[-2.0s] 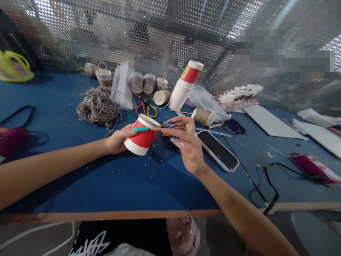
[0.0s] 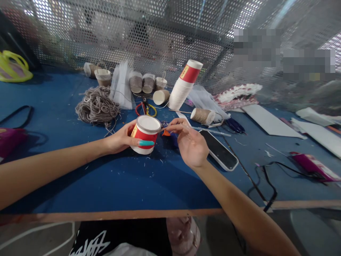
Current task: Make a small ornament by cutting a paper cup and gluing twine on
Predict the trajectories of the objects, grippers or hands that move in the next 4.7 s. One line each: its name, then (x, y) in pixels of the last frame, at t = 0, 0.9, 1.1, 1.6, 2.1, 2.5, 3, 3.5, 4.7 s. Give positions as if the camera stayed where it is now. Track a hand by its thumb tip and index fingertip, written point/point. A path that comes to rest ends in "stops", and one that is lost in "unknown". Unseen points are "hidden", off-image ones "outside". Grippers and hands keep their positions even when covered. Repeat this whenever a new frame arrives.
red and white paper cup: (145, 135) (144, 131) (147, 133) (145, 137) (147, 136) (142, 125) stops
blue hot glue gun: (172, 136) (172, 136) (172, 136) (172, 136) (172, 136) (172, 136) (172, 136) (172, 136) (170, 127)
strand of twine: (159, 132) (149, 134) (150, 128) (147, 132) (149, 127) (144, 117) (146, 123) (147, 124) (151, 118)
left hand: (144, 145)/(152, 125) (148, 141)/(148, 120) (148, 139)/(152, 122) (145, 140)/(153, 132) (146, 156)/(154, 130) (150, 146)/(144, 115) (154, 157)/(139, 102) (155, 153)/(139, 105) (142, 126)/(147, 120)
right hand: (190, 126)/(166, 130) (158, 159)/(162, 123) (160, 151)/(180, 110) (151, 150)/(163, 113) (154, 144)/(162, 114) (164, 136)/(170, 123) (147, 142)/(144, 148) (154, 139)/(155, 149) (164, 133)/(171, 135)

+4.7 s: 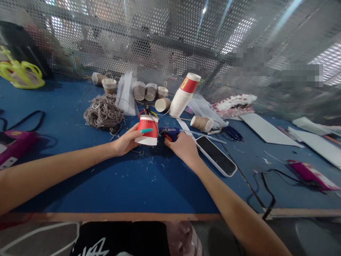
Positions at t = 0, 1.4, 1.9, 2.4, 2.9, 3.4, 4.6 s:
blue hot glue gun: (172, 134) (182, 126) (182, 126) (183, 126) (184, 125) stops
left hand: (146, 132)/(150, 126) (152, 142)/(152, 128) (152, 142)/(152, 128) (151, 142)/(152, 128) (148, 141)/(151, 128) (145, 140)/(150, 129) (144, 139)/(151, 129)
right hand: (165, 139)/(172, 141) (173, 133)/(186, 125) (173, 133)/(187, 125) (174, 133)/(187, 125) (176, 133)/(188, 126) (177, 133)/(189, 128) (179, 133)/(192, 131)

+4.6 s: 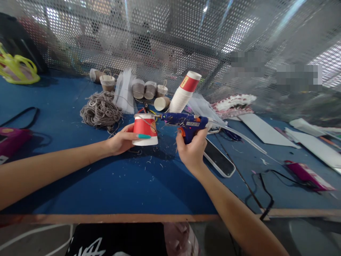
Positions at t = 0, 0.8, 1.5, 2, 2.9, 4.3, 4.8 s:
red and white paper cup: (145, 129) (145, 129) (144, 129) (147, 133) (147, 133) (149, 136) (150, 138)
blue hot glue gun: (186, 123) (187, 123) (182, 124) (169, 134) stops
strand of twine: (149, 124) (148, 123) (148, 129) (152, 134) (157, 134) (163, 134) (164, 137)
left hand: (142, 138)/(149, 128) (140, 137)/(149, 125) (145, 142)/(139, 118) (149, 147)/(144, 122) (152, 148)/(145, 124) (151, 146)/(151, 129) (149, 148)/(154, 130)
right hand: (178, 132)/(191, 130) (179, 132)/(191, 128) (170, 127)/(183, 129) (160, 134)/(171, 135) (157, 143)/(162, 137) (172, 141)/(170, 151) (174, 136)/(172, 146)

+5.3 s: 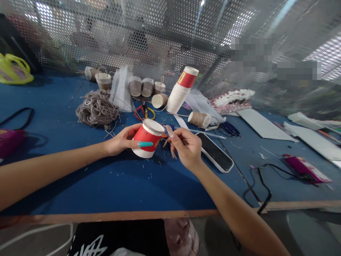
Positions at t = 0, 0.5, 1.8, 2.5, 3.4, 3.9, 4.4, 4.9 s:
left hand: (142, 145)/(153, 129) (139, 146)/(155, 132) (147, 146)/(149, 130) (143, 144)/(151, 128) (150, 147)/(149, 129) (150, 148)/(150, 130) (144, 145)/(152, 130) (137, 137)/(152, 132)
right hand: (170, 133)/(169, 142) (169, 134)/(170, 143) (160, 142)/(168, 128) (162, 140)/(172, 129) (159, 140)/(174, 125) (158, 139)/(172, 126) (159, 140)/(172, 127) (161, 139)/(170, 128)

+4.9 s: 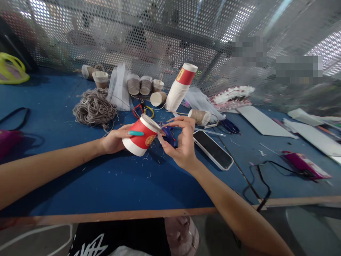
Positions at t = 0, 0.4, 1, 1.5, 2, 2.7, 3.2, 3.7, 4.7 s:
red and white paper cup: (142, 135) (137, 150) (139, 148) (138, 146) (134, 138) (136, 127) (134, 126) (133, 124) (142, 128)
blue hot glue gun: (168, 134) (168, 134) (168, 134) (168, 134) (168, 134) (168, 134) (166, 129) (166, 129) (177, 118)
strand of twine: (159, 133) (151, 139) (151, 141) (152, 138) (148, 128) (141, 119) (134, 126) (126, 135) (138, 143)
left hand: (135, 135)/(151, 130) (133, 139)/(152, 132) (140, 135)/(152, 132) (137, 128)/(153, 131) (128, 113)/(147, 129) (130, 121)/(140, 118) unknown
right hand: (160, 137)/(168, 126) (156, 140)/(159, 129) (154, 149)/(158, 130) (157, 145)/(157, 133) (161, 140)/(162, 125) (168, 126)/(179, 123) (159, 129)/(174, 132) (156, 133)/(166, 135) (168, 125)/(181, 122)

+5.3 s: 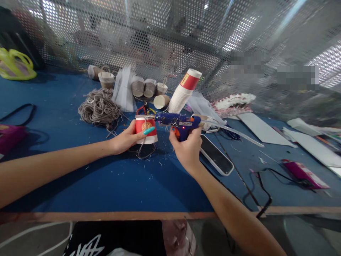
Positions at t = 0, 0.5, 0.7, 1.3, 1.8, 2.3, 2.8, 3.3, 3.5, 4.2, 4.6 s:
strand of twine: (142, 144) (142, 144) (142, 144) (140, 144) (139, 144) (138, 144) (136, 144) (135, 143) (135, 143) stops
left hand: (148, 132)/(146, 122) (148, 132)/(146, 122) (150, 132)/(146, 122) (147, 129)/(147, 121) (148, 132)/(147, 122) (147, 132)/(149, 123) (144, 130)/(149, 122) (143, 129)/(148, 123) (142, 129)/(147, 123) (139, 128)/(147, 123) (138, 127)/(146, 122)

